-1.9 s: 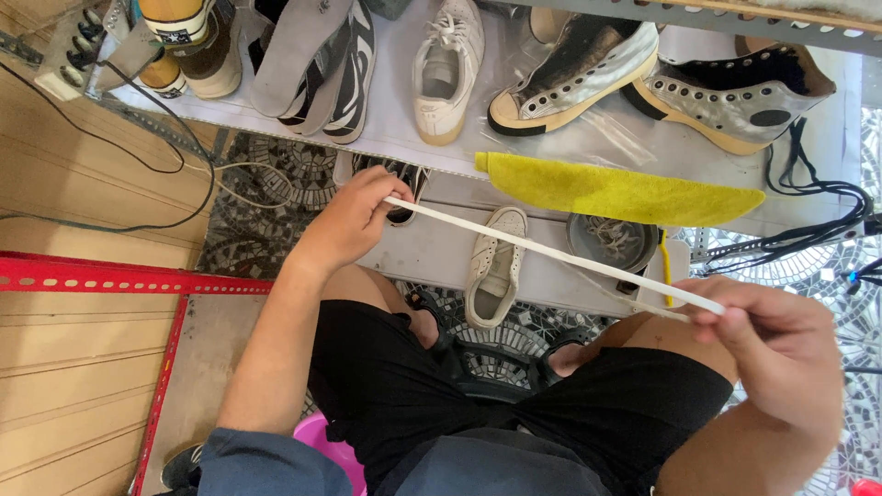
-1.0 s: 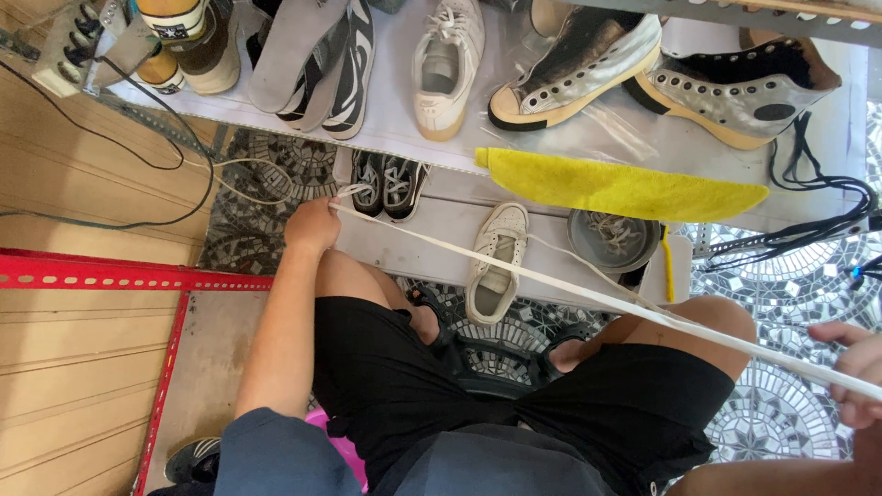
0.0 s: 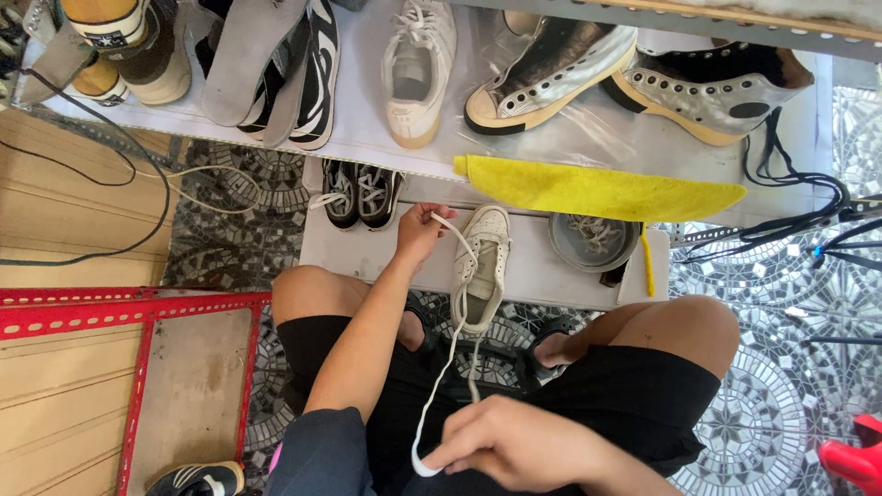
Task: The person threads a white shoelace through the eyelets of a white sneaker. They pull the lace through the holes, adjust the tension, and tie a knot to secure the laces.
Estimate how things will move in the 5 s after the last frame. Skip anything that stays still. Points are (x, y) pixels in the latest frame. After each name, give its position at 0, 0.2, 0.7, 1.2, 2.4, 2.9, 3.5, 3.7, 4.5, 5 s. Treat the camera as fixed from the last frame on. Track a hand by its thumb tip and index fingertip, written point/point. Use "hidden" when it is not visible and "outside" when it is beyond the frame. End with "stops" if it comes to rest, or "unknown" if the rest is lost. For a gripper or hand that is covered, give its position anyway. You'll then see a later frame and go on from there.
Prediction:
white shoelace: (455, 338) (460, 303) (439, 208) (431, 275) (474, 312) stops
left hand: (447, 209)/(445, 209) (450, 205)/(449, 206) (339, 168)/(346, 166) (350, 172)/(346, 177) (470, 233)/(473, 229) (467, 232)/(473, 227) (470, 244)/(475, 230) (470, 239)/(477, 229) stops
right hand: (451, 456)/(419, 464) (502, 371)/(478, 362) (541, 284)/(531, 269) (466, 284)/(459, 275) (488, 237)/(491, 244) (488, 236)/(489, 244) (492, 235)/(483, 242) (489, 238)/(481, 245) stops

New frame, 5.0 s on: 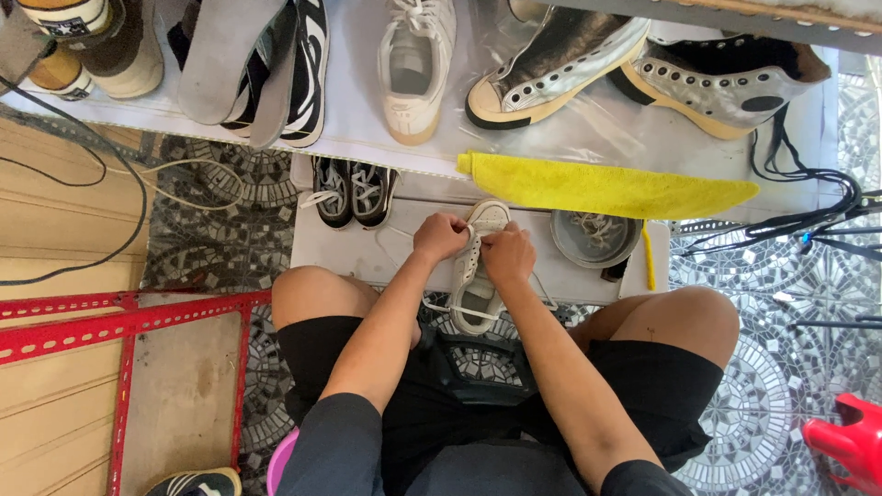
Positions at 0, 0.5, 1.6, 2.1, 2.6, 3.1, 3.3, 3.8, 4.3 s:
white shoelace: (474, 313) (473, 312) (471, 311) (473, 313) (474, 312) (442, 309) (429, 306) (414, 230) (455, 231)
left hand: (467, 232)/(468, 231) (475, 232)/(473, 231) (471, 233)/(469, 234) (466, 229)/(468, 228) (468, 235)/(465, 223) (438, 230)/(439, 242) (418, 218)/(419, 238) (350, 226)/(355, 237) (435, 236)/(428, 239)

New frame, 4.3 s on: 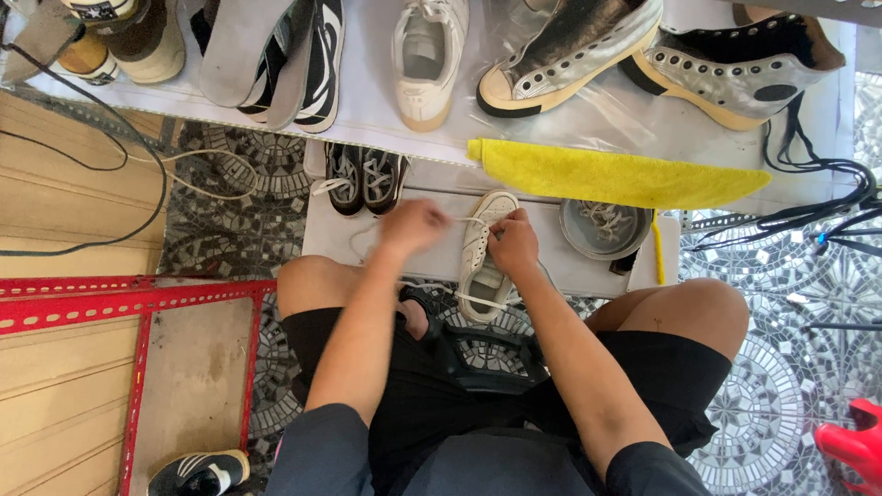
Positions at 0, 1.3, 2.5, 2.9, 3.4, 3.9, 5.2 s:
white shoelace: (466, 219) (434, 219) (502, 233) (500, 233) (496, 223) (496, 220) (497, 228)
left hand: (447, 223)/(439, 227) (487, 246)/(479, 242) (500, 229)/(495, 232) (495, 226)/(491, 228) (491, 219)/(488, 219) (492, 219)/(493, 217) (487, 217)/(484, 217)
right hand: (490, 234)/(491, 233) (490, 233)/(494, 233) (509, 245)/(505, 233) (498, 254)/(495, 238) (498, 224)/(501, 224) (496, 219)/(498, 219) (497, 262)/(513, 236)

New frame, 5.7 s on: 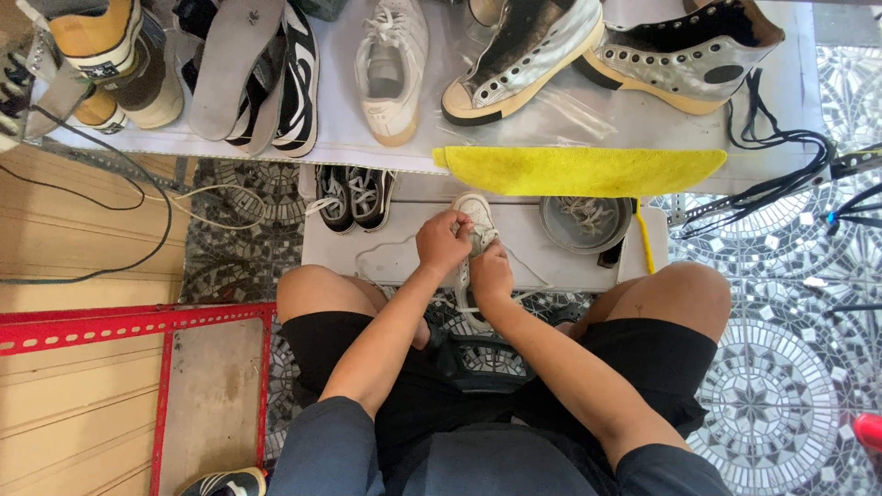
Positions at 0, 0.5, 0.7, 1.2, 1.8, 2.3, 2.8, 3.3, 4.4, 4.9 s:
white shoelace: (477, 234) (480, 239) (475, 239) (471, 236) (479, 238) (480, 234) (467, 241) (449, 245) (475, 250) (488, 244)
white low-top sneaker with gray insole: (474, 259) (473, 263) (475, 268) (477, 266) (479, 267) (482, 267) (481, 268) (485, 274) (480, 271) (480, 268)
left hand: (470, 227)/(469, 226) (472, 230)/(471, 230) (466, 230)/(466, 229) (469, 235)/(469, 233) (476, 247)/(475, 245) (482, 249)/(482, 251) (487, 248)/(485, 260) (490, 246)/(486, 256) (480, 259)/(468, 248) (477, 259)/(473, 266)
right hand: (489, 256)/(496, 238) (489, 261)/(495, 244) (489, 271)/(495, 245) (475, 242)/(472, 232) (485, 231)/(481, 232) (487, 228)/(486, 229) (475, 231)/(474, 231) (453, 232)/(452, 233) (484, 237)/(485, 238) (506, 224)/(505, 229)

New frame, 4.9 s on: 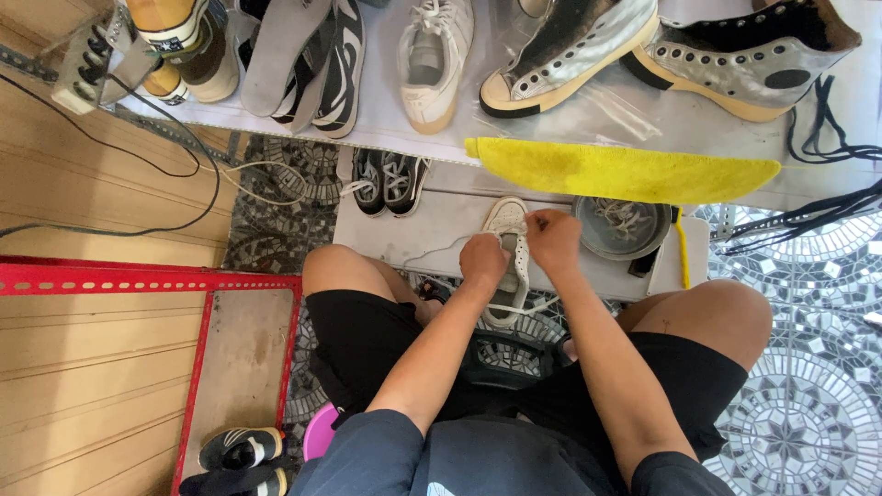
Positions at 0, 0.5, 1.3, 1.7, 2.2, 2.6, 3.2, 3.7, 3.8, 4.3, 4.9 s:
white shoelace: (513, 237) (516, 239) (519, 228) (518, 227) (513, 238) (516, 238) (526, 225) (511, 234) (512, 235) (521, 244) (524, 247)
left hand: (500, 251)/(496, 259) (504, 243)/(501, 239) (524, 224)/(522, 220) (526, 232)/(519, 211) (481, 281)/(477, 280) (478, 313)/(471, 309) (522, 236)/(517, 234) (528, 309)/(496, 279) (547, 325)/(503, 289) (488, 289)/(477, 256) (498, 275)/(491, 261)
right hand: (533, 218)/(531, 223) (539, 223)/(539, 227) (529, 224)/(529, 219) (522, 227)/(519, 220) (530, 222)/(529, 218) (533, 221)/(530, 220) (530, 218)/(527, 218) (527, 206)/(527, 208) (524, 206)/(527, 209) (543, 230)/(543, 226) (548, 234)/(547, 234)

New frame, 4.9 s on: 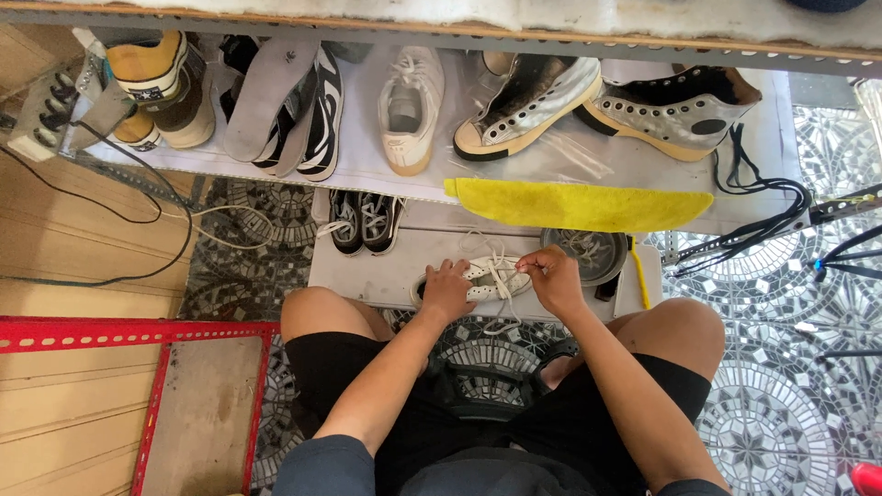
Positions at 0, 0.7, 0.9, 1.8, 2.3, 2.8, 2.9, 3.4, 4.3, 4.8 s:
white shoelace: (499, 276) (508, 270) (516, 272) (518, 269) (519, 264) (503, 265) (504, 265) (508, 277) (509, 275) (514, 272)
left hand: (473, 305)/(466, 292) (504, 281)/(499, 273) (525, 270)/(525, 265) (524, 263)/(521, 259) (519, 260)/(518, 256) (520, 258)/(517, 256) (521, 254)/(518, 252) (507, 252)/(515, 246) (506, 252)/(506, 248) (521, 242)/(521, 240)
right hand: (520, 262)/(519, 262) (526, 257)/(528, 256) (525, 260)/(526, 258) (530, 257)/(535, 257) (527, 260)/(530, 247) (495, 288)/(497, 270) (493, 289)/(495, 268) (503, 271)/(500, 270) (522, 256)/(515, 250) (525, 250)/(530, 250)

